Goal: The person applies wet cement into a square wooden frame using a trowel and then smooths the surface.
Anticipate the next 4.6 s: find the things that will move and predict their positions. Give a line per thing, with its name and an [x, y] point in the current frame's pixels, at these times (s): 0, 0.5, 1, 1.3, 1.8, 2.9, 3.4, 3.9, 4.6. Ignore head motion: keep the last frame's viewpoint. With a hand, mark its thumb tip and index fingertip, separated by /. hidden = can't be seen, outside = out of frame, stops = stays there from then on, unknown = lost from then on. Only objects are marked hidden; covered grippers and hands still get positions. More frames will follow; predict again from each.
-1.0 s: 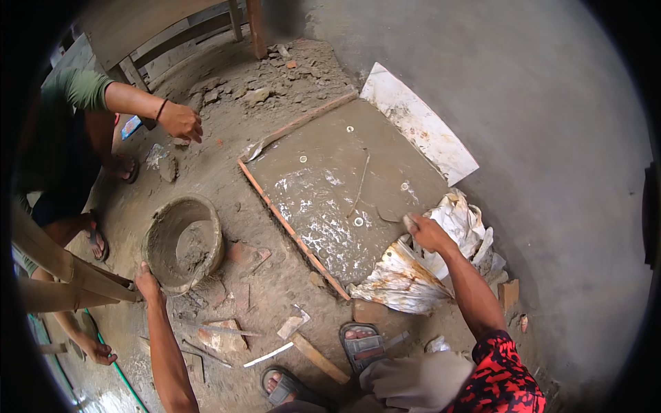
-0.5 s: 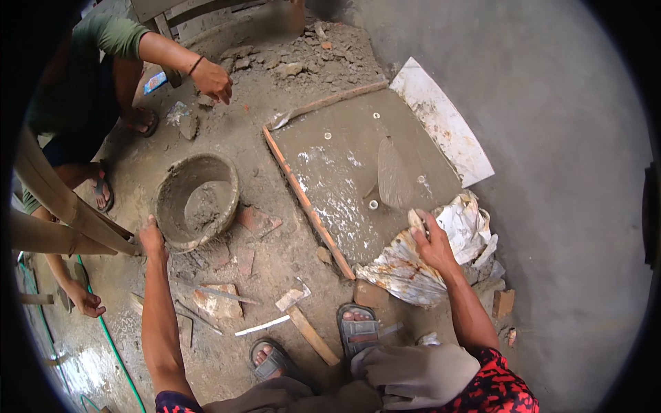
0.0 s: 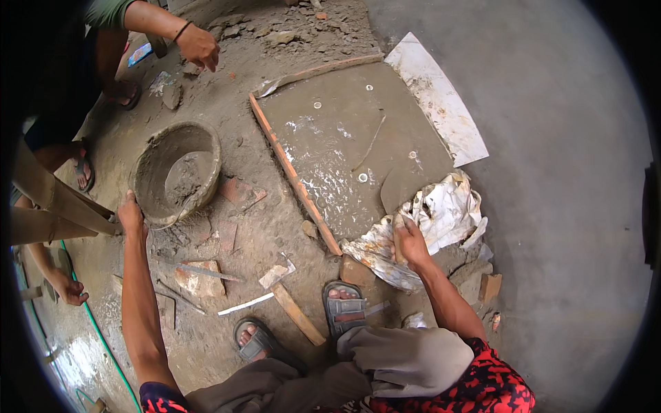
cement-coated trowel with wooden handle: [398, 201] [347, 185] [315, 157] [323, 159] [300, 134] [318, 165] [358, 123] [308, 146] [284, 125]
right hand: [398, 226]/[396, 217] [368, 225]/[370, 202] [324, 181]/[328, 173] [338, 183]/[340, 172] [325, 152]/[323, 142] [351, 195]/[346, 178] [361, 149]/[364, 140] [333, 174]/[333, 162] [308, 138]/[306, 130]

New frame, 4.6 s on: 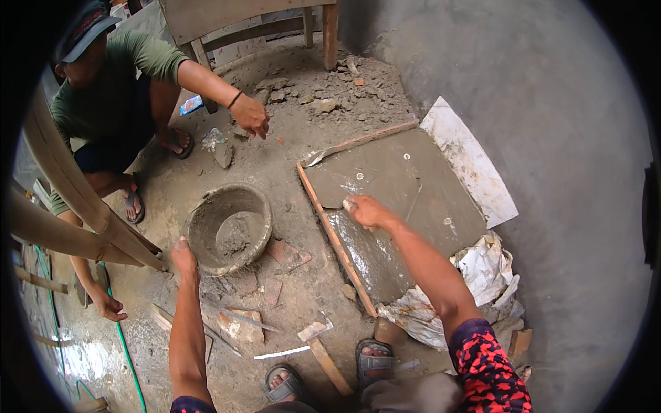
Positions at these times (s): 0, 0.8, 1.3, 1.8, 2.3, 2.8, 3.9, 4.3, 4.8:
cement-coated trowel with wooden handle: [333, 195] [388, 173] [387, 189] [383, 200] [380, 200] [382, 200] [333, 275] [336, 265] [279, 240]
round bucket of wet cement: [227, 228] [226, 229] [225, 229] [228, 228] [228, 229] [231, 227] [234, 226] [250, 222] [266, 255]
left hand: [184, 237]/[189, 238] [182, 238]/[190, 240] [181, 238]/[188, 239] [184, 236]/[192, 240] [184, 236]/[191, 241] [185, 236]/[192, 239] [184, 232]/[192, 232] [195, 212]/[205, 211] [219, 218]/[222, 221]
right hand: [354, 208]/[352, 200] [402, 193]/[401, 183] [401, 217]/[400, 208] [401, 224]/[399, 216] [399, 223]/[399, 219] [397, 222]/[397, 215] [367, 318]/[367, 297] [365, 318]/[368, 296] [338, 263]/[325, 243]

